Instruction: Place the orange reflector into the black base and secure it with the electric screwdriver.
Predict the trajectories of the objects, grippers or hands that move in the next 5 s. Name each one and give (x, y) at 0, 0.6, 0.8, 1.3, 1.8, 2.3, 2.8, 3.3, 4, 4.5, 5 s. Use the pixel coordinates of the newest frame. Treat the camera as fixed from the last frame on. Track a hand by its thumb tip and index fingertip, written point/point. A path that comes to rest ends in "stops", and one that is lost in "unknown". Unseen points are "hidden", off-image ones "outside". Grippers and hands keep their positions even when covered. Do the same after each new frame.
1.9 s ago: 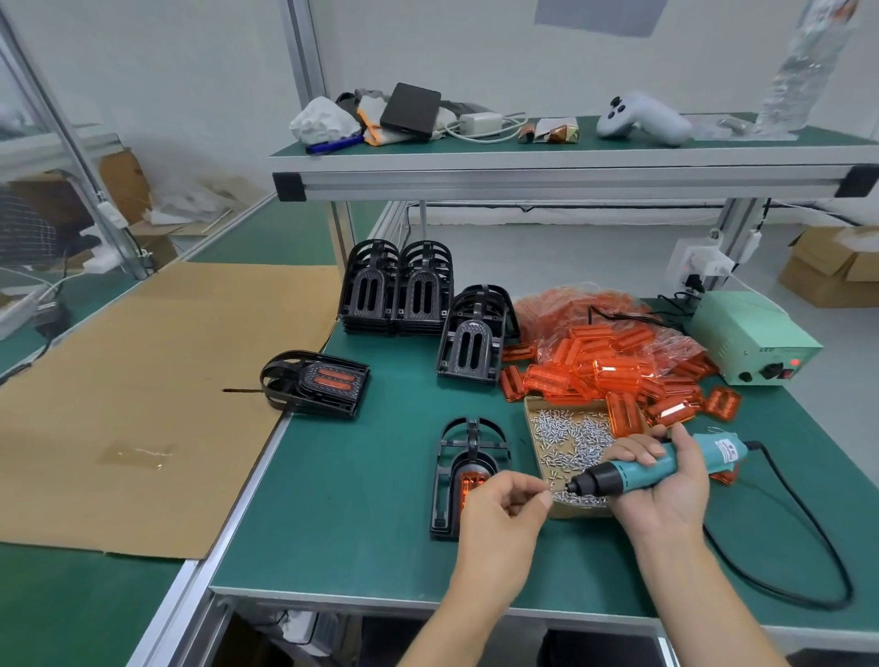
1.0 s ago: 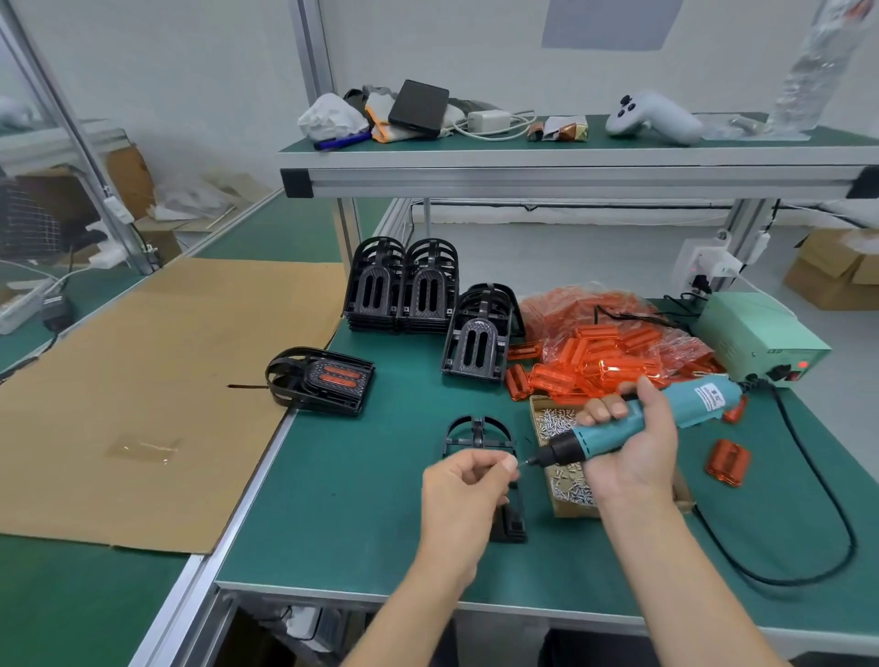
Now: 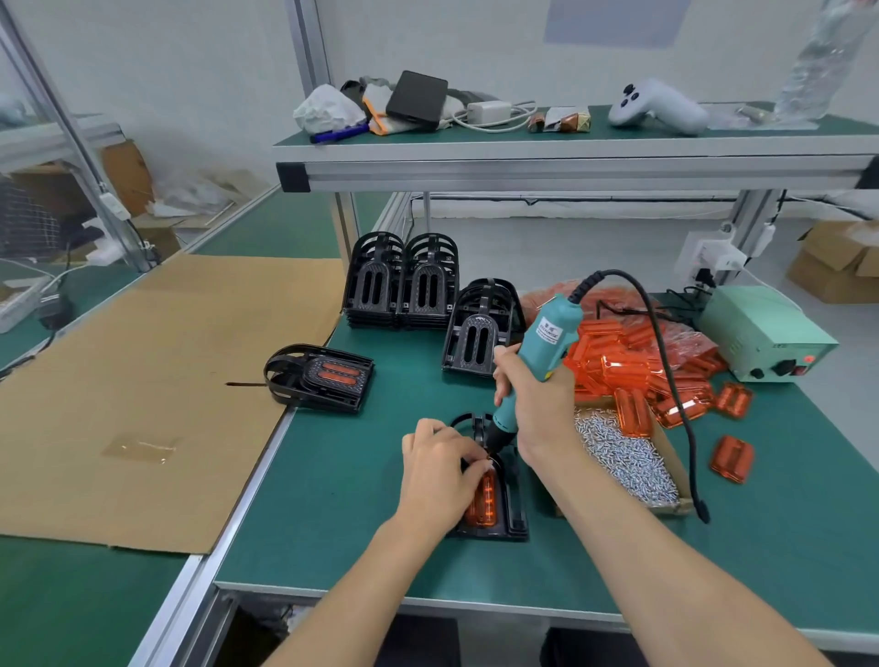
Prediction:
teal electric screwdriver: (532, 369) (512, 371) (506, 368) (510, 369) (505, 370) (495, 367) (488, 370) (484, 373) (699, 415) (718, 463) (714, 462)
left hand: (492, 461)/(486, 459) (488, 463)/(483, 461) (488, 461)/(484, 459) (488, 464)/(486, 463) (487, 467)/(485, 468) (484, 469)/(484, 469) (477, 480)/(474, 468) (473, 495)/(471, 488) (476, 484)/(474, 480) (577, 461)/(573, 456) (571, 463)/(572, 470)
right hand: (496, 349)/(504, 363) (477, 356)/(485, 372) (472, 356)/(481, 378) (474, 355)/(481, 370) (469, 359)/(478, 378) (458, 359)/(469, 380) (452, 365)/(463, 386) (446, 373)/(459, 391) (667, 376)/(669, 395) (705, 421)/(707, 437) (697, 421)/(700, 436)

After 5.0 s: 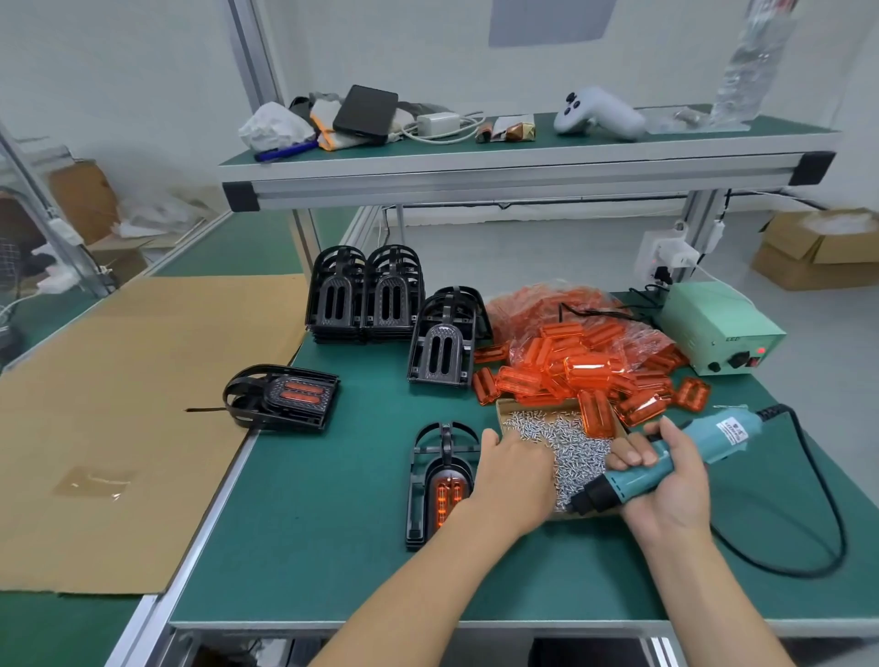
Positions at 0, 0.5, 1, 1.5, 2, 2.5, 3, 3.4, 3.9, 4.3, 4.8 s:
teal electric screwdriver: (669, 459) (666, 457) (656, 427) (636, 423) (612, 410) (587, 390) (580, 392) (581, 395) (573, 387) (508, 414) (477, 428)
small silver screw: hidden hidden (530, 474) (513, 475) (491, 476) (471, 474) (469, 477) (465, 475) (463, 473) hidden hidden
left hand: (536, 469)/(536, 475) (541, 470)/(536, 470) (525, 479)/(527, 477) (505, 468)/(515, 480) (478, 471)/(490, 488) (467, 469)/(476, 489) (457, 464)/(471, 493) (454, 464)/(469, 490) (451, 463)/(468, 490) (459, 518)/(456, 512) (460, 528)/(453, 525)
right hand: (652, 419)/(654, 434) (654, 413)/(654, 431) (651, 381)/(649, 400) (632, 375)/(628, 395) (594, 367)/(591, 385) (557, 356)/(557, 378) (549, 358)/(549, 379) (545, 361)/(548, 381) (536, 352)/(538, 374) (464, 391)/(477, 401) (434, 411)/(444, 426)

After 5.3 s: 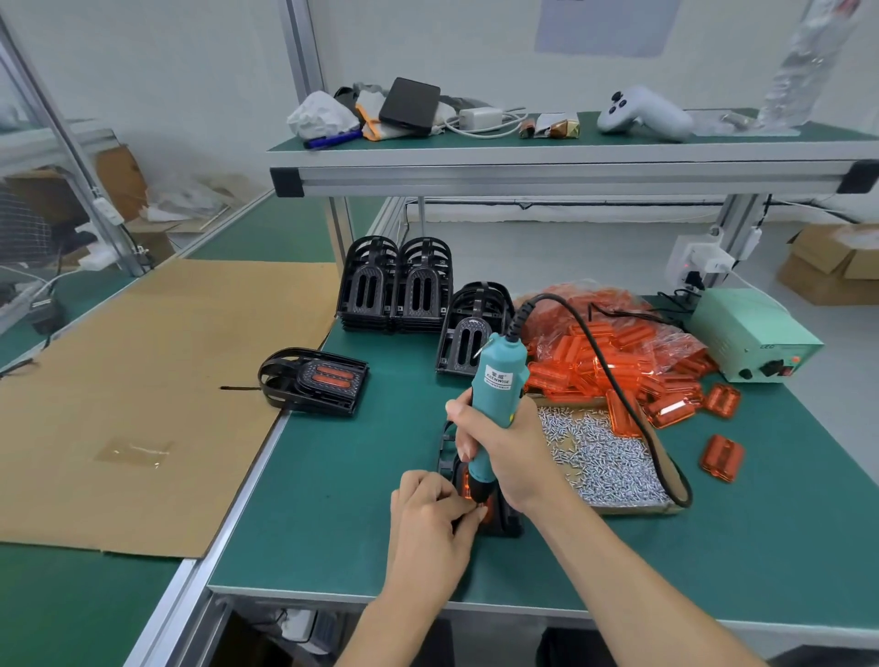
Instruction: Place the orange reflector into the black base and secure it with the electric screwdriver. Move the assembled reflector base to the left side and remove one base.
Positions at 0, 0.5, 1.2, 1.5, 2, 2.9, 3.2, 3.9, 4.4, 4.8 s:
teal electric screwdriver: (494, 413) (499, 411) (493, 421) (546, 402) (669, 464) (666, 467) stops
black base with orange reflector: (470, 479) (470, 479) (470, 479) (470, 479) (486, 459) (405, 458) (407, 471) (318, 364) stops
left hand: (484, 513)/(479, 508) (482, 517)/(479, 503) (480, 520)/(476, 510) (481, 517)/(478, 510) (544, 530)/(499, 505) (374, 446)/(358, 476) (364, 482)/(357, 487) (310, 383)/(313, 389) (314, 388)/(254, 389) (428, 343)/(423, 326)
right hand: (450, 403)/(461, 424) (454, 402)/(465, 421) (446, 418)/(458, 432) (499, 387)/(511, 394) (670, 423)/(664, 437) (664, 423)/(659, 439) stops

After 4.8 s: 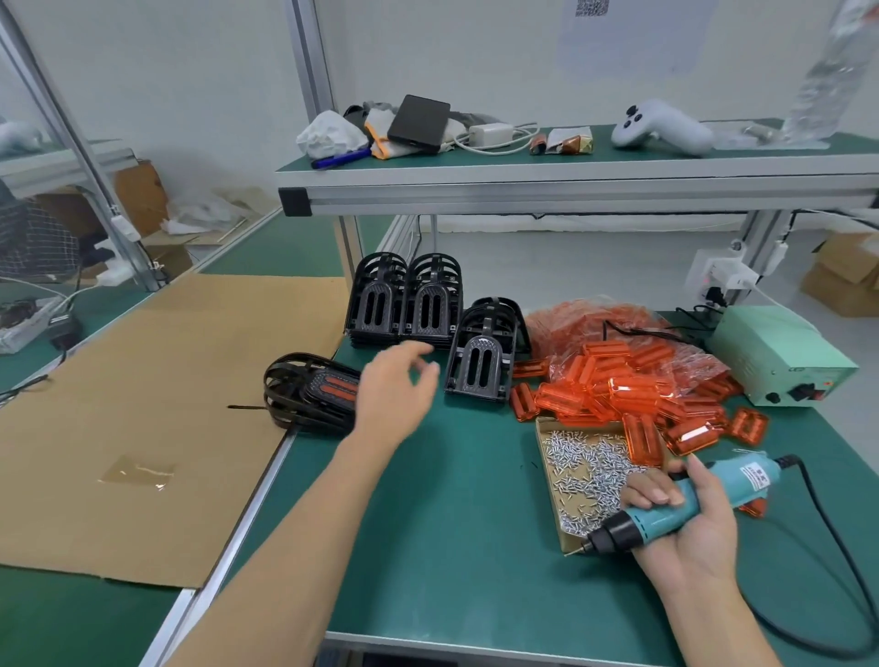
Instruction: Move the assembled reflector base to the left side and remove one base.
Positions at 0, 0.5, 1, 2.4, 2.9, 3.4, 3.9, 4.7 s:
black slotted base: (482, 359) (484, 345) (493, 400) (537, 539) stops
orange reflector: (643, 440) (643, 440) (643, 440) (651, 449) (644, 443) (611, 468) (623, 469) (504, 534)
left hand: (434, 365)/(430, 347) (503, 398)/(499, 355) (493, 405)/(482, 383) (625, 462)/(663, 427) (623, 461)/(643, 438) (589, 446)/(591, 433) (605, 470)/(609, 458) (520, 551)/(509, 530)

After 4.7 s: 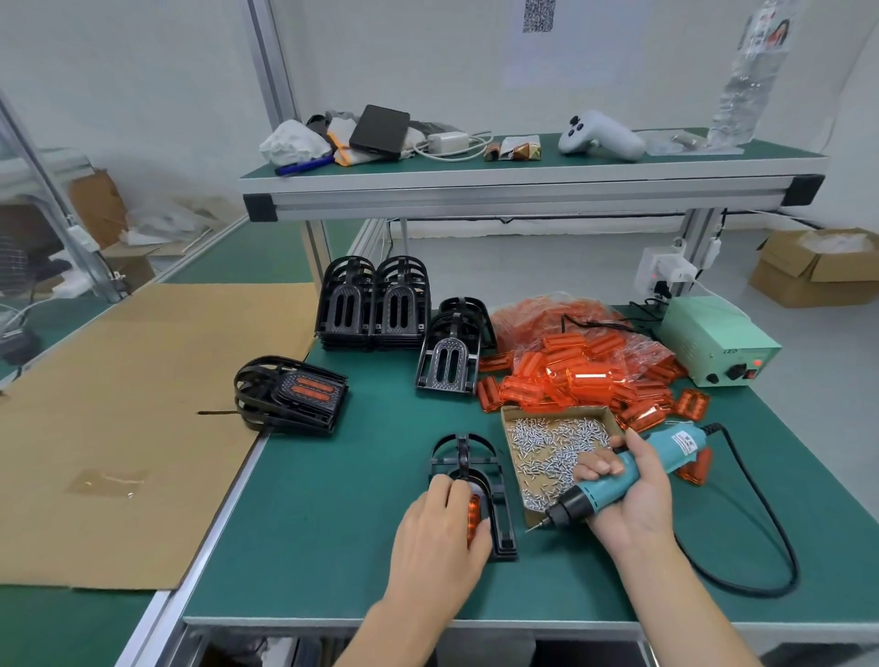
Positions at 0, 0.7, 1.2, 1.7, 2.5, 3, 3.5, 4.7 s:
orange reflector: (472, 514) (472, 506) (472, 508) (470, 508) (467, 509) (466, 510) (459, 498) (473, 503)
left hand: (487, 528)/(476, 509) (497, 519)/(471, 528) (478, 536)/(480, 504) (466, 530)/(479, 513) (475, 540)/(476, 518) (478, 535)/(478, 512) (487, 525)/(444, 492) (479, 538)/(481, 499)

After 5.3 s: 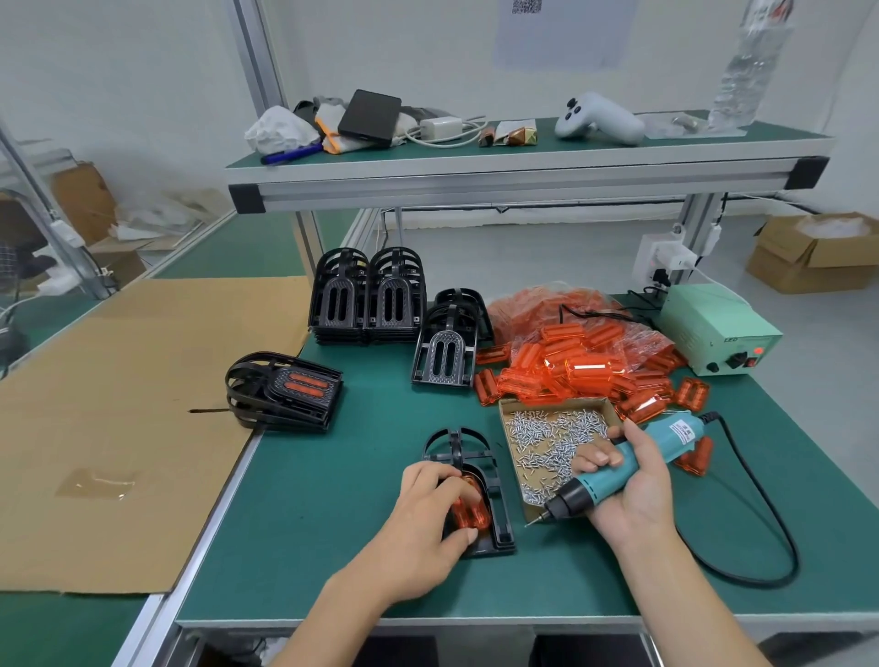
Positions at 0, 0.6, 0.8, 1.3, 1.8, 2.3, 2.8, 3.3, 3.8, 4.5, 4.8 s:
teal electric screwdriver: (626, 465) (625, 465) (625, 465) (625, 465) (625, 465) (625, 467) (628, 463) (611, 426) (596, 427) (586, 429) (585, 421)
orange reflector: (470, 507) (464, 514) (464, 513) (458, 516) (450, 520) stops
small silver screw: hidden hidden hidden hidden hidden hidden hidden (487, 481) (475, 484) stops
left hand: (474, 527)/(479, 502) (472, 534)/(476, 520) (473, 534)/(476, 519) (527, 459)/(525, 463) (523, 471)/(531, 452) (532, 452)/(546, 454) (496, 450)/(507, 461) (471, 479)/(484, 500) (460, 475)/(473, 505) (453, 474)/(472, 511) (463, 491)/(473, 498)
right hand: (616, 421)/(615, 436) (615, 420)/(614, 435) (615, 421)/(614, 436) (616, 419)/(615, 436) (614, 420)/(612, 437) (615, 419)/(613, 435) (622, 417)/(620, 434) (604, 381)/(601, 400) (583, 380)/(579, 401) (572, 384)/(568, 404) (568, 375)/(563, 397)

